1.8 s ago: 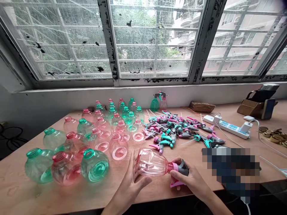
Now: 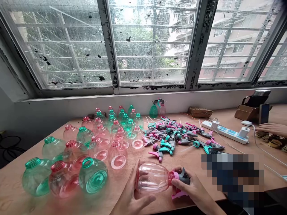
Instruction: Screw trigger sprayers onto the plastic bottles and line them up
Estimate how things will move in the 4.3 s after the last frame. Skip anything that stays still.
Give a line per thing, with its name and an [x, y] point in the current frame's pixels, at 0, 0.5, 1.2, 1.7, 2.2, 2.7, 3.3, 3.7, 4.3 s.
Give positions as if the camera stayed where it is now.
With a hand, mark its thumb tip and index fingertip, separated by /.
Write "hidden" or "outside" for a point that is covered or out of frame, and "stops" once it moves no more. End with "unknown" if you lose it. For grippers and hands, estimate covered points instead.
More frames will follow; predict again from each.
pink translucent plastic bottle: [153, 178] [153, 179] [153, 178] [153, 176] [154, 178] [154, 178] [153, 178] [154, 177] [153, 171]
left hand: [152, 194]/[139, 159] [152, 197]/[140, 159] [150, 195]/[137, 159] [149, 197]/[137, 159] [150, 198]/[137, 160] [151, 197]/[138, 160] [151, 197]/[136, 157] [148, 192]/[138, 158] [145, 182]/[141, 158]

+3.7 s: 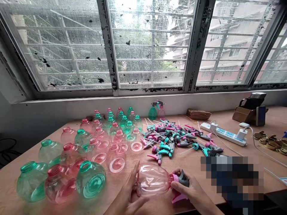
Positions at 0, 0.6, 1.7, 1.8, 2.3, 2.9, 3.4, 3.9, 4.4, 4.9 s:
pink translucent plastic bottle: [153, 180] [152, 174] [152, 182] stops
left hand: [147, 196]/[137, 161] [144, 186]/[140, 161] [151, 201]/[139, 163] [150, 202]/[142, 164] [146, 194]/[136, 161] [147, 198]/[136, 162] [146, 199]/[137, 163] [147, 197]/[137, 162] [147, 198]/[139, 162] [147, 199]/[138, 162]
right hand: [171, 182]/[172, 179] [169, 185]/[169, 177] [171, 189]/[169, 180] [170, 187]/[169, 177] [170, 188]/[171, 182] [170, 187]/[172, 184] [172, 183]/[174, 182] [172, 186]/[173, 183] [170, 191]/[170, 183] [171, 187]/[171, 181]

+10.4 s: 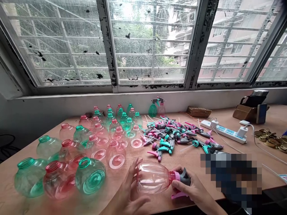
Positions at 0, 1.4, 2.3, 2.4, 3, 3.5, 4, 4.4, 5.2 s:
left hand: [147, 195]/[137, 159] [144, 192]/[138, 160] [146, 193]/[136, 159] [145, 191]/[138, 160] [145, 192]/[139, 160] [145, 191]/[140, 160] [145, 195]/[140, 160] [148, 205]/[140, 162] [148, 194]/[139, 159]
right hand: [171, 181]/[172, 178] [172, 180]/[173, 175] [172, 179]/[173, 175] [171, 180]/[173, 177] [171, 184]/[172, 182] [173, 181]/[173, 181] [174, 174]/[175, 188] [172, 182]/[172, 181] [171, 182]/[172, 183]

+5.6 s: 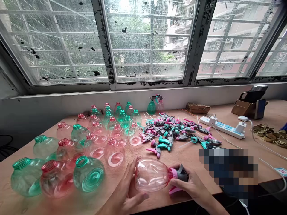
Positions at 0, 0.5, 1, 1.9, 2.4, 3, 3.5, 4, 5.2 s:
pink translucent plastic bottle: [152, 175] [152, 175] [150, 175] [151, 181] [168, 135] [143, 108] stops
pink and grey trigger sprayer: [180, 174] [180, 176] [180, 184] [185, 180] [185, 115] [145, 99] stops
pink translucent plastic bottle: [135, 134] [135, 134] [135, 134] [135, 134] [135, 134] [135, 134] [135, 134] [135, 134] [136, 158]
left hand: [145, 190]/[138, 157] [145, 192]/[139, 158] [146, 196]/[132, 155] [146, 191]/[138, 164] outside/[139, 162] [151, 202]/[147, 165] [151, 199]/[150, 169] outside/[151, 171] [136, 168]/[126, 151]
right hand: [170, 181]/[170, 174] [169, 184]/[169, 172] [174, 184]/[170, 177] [174, 184]/[174, 173] [185, 117]/[184, 110] [145, 98]/[146, 97] [143, 102]/[145, 99] [142, 106]/[140, 101] [158, 176]/[148, 165]

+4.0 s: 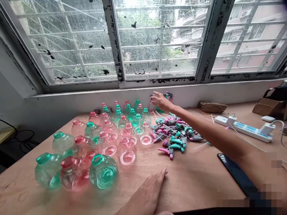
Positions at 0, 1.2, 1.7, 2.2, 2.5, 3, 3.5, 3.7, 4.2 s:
pink translucent plastic bottle: [146, 134] [149, 156] [151, 164] [159, 199] hidden hidden hidden hidden hidden
pink and grey trigger sprayer: [170, 152] [170, 152] [176, 173] stops
left hand: outside/[165, 171] [150, 167]/[140, 149] [155, 169]/[141, 149] [148, 168]/[141, 151] outside outside/[197, 201] outside outside outside
right hand: [152, 103]/[150, 98] [173, 176]/[162, 165] [173, 170]/[171, 158] [174, 185]/[171, 159] [173, 184]/[169, 160] [174, 185]/[171, 160] [169, 190]/[169, 157] stops

